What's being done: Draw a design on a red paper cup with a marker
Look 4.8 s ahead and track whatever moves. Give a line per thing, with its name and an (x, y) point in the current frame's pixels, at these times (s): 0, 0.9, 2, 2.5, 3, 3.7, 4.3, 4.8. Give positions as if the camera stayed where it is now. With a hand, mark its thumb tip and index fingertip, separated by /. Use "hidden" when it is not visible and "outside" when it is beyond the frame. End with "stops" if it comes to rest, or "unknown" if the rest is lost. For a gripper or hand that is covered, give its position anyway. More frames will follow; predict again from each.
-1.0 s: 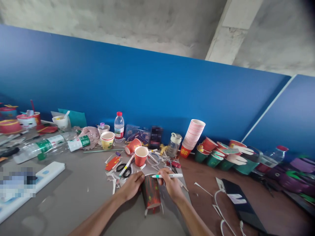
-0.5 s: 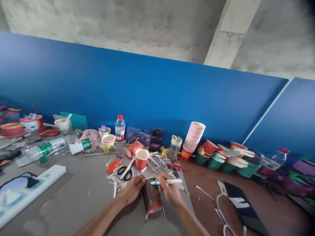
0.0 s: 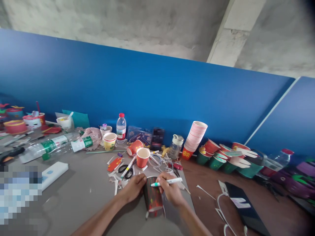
white marker with green tip: (166, 182) (166, 182) (169, 180) (170, 178) (168, 181) (170, 176) (168, 178) (170, 176)
right hand: (159, 177)/(159, 184) (160, 178)/(159, 186) (161, 176)/(161, 184) (165, 174)/(164, 182) (162, 176)/(163, 185) (165, 174)/(165, 182) (162, 174)/(162, 181) (163, 170)/(163, 179)

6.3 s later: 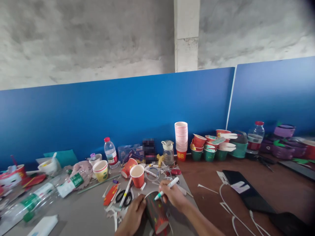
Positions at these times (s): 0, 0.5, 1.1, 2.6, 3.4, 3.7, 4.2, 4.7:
white marker with green tip: (167, 188) (169, 187) (165, 191) (165, 184) (164, 186) (163, 187) (159, 186) (160, 184)
left hand: (147, 198)/(150, 202) (147, 198)/(149, 203) (147, 198)/(149, 204) (147, 199)/(148, 208) stops
right hand: (160, 186)/(161, 193) (162, 185)/(163, 193) (157, 189)/(160, 197) (160, 193)/(158, 192) (160, 195)/(157, 195) (158, 195)/(156, 196) (154, 194)/(156, 198) (156, 193)/(157, 197)

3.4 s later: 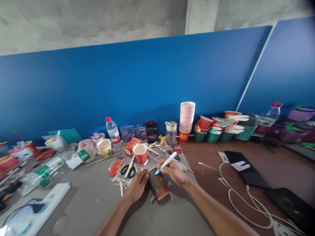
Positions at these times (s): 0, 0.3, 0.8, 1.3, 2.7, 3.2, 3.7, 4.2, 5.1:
right hand: (162, 170)/(159, 170) (160, 171)/(158, 171) (157, 170)/(158, 173) (158, 169)/(159, 172) (157, 169)/(159, 172) (158, 164)/(159, 169) (156, 168)/(156, 173) (156, 168)/(155, 173) (159, 168)/(157, 170)

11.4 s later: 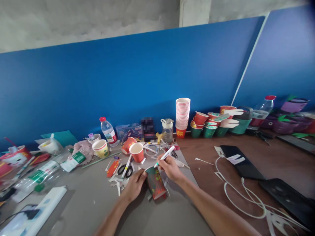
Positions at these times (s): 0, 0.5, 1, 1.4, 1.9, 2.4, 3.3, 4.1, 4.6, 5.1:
left hand: (146, 172)/(148, 179) (147, 172)/(146, 180) (147, 172)/(147, 179) (146, 172)/(147, 180) (147, 172)/(147, 180) (147, 172)/(146, 180) (146, 171)/(150, 167) (146, 172)/(145, 180) stops

